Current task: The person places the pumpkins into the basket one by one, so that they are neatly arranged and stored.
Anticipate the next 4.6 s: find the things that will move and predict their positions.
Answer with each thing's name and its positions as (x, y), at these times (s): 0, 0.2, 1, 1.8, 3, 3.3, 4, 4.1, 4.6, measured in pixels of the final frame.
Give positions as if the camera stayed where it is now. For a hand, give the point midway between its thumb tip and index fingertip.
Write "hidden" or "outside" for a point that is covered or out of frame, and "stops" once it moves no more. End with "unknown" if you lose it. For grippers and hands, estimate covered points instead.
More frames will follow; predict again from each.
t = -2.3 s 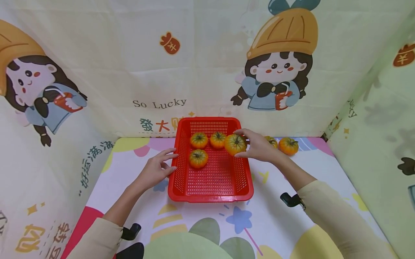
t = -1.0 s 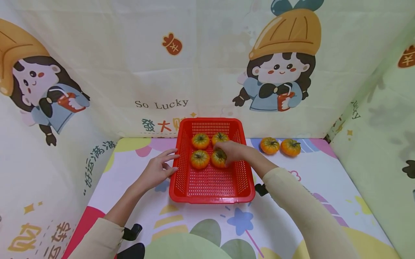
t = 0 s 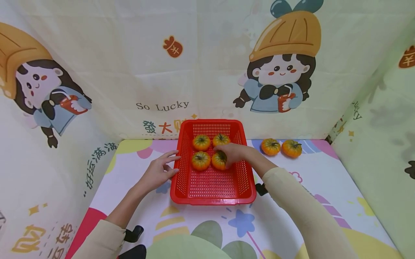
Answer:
right hand: (219, 160) (219, 159) (233, 151) (278, 144) (295, 145) (295, 147) (299, 144) (299, 143) (288, 142)

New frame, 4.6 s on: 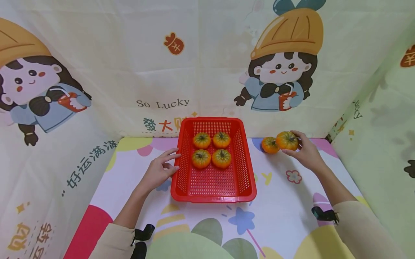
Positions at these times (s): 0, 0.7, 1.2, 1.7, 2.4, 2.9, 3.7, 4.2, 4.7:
small orange pumpkin: (287, 142) (258, 143) (233, 155) (216, 167) (205, 181) (200, 185) stops
right hand: (289, 140) (259, 144) (233, 157) (215, 168) (202, 183) (197, 188) (196, 186) (200, 180) (222, 165)

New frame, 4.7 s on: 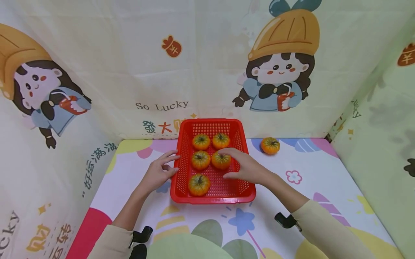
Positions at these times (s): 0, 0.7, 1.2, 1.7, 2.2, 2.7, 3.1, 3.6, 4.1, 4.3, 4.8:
small orange pumpkin: (270, 146) (270, 146) (270, 146) (270, 146) (270, 146) (269, 148) (267, 149) (259, 152) (246, 156) (240, 160) (228, 169)
right hand: (221, 165) (264, 144) (272, 143) (272, 144) (273, 145) (271, 147) (269, 149) (260, 151) (246, 159) (240, 162) (227, 171)

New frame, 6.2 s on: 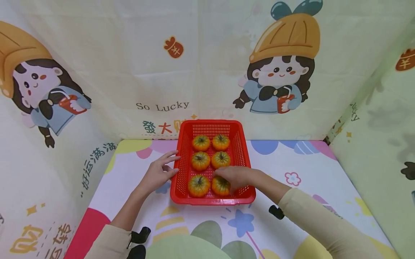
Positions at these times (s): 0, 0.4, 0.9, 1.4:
right hand: (220, 189) (219, 189) (223, 178) unknown

